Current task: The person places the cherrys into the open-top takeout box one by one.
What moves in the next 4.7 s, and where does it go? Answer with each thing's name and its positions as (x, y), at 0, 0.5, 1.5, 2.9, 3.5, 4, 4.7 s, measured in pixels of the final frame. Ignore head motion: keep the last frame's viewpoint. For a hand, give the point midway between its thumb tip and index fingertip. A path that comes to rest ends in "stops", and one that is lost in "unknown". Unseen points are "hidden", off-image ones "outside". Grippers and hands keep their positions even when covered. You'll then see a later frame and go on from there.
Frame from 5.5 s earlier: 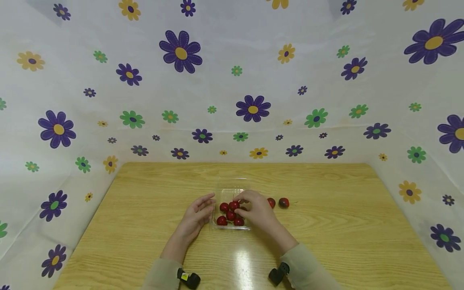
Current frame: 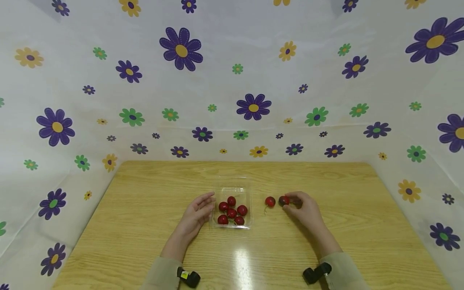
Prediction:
red cherry with a dark patch: (284, 201) (284, 199) (268, 193) (241, 199) stops
right hand: (285, 198) (285, 197) (269, 192) (243, 199) (242, 201) (243, 199) (254, 193)

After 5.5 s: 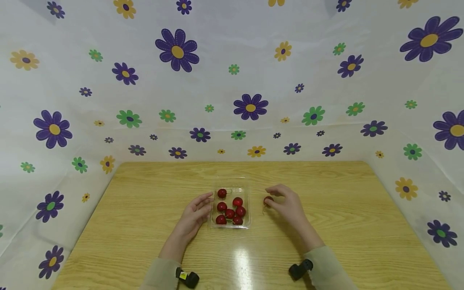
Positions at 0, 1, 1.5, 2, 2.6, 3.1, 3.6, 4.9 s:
red cherry: (268, 201) (268, 201) (269, 200) (269, 196) (262, 191) (250, 193) (239, 197) (231, 202)
right hand: (266, 194) (269, 197) (269, 198) (269, 193) (263, 189) (251, 191) (240, 194) (231, 199)

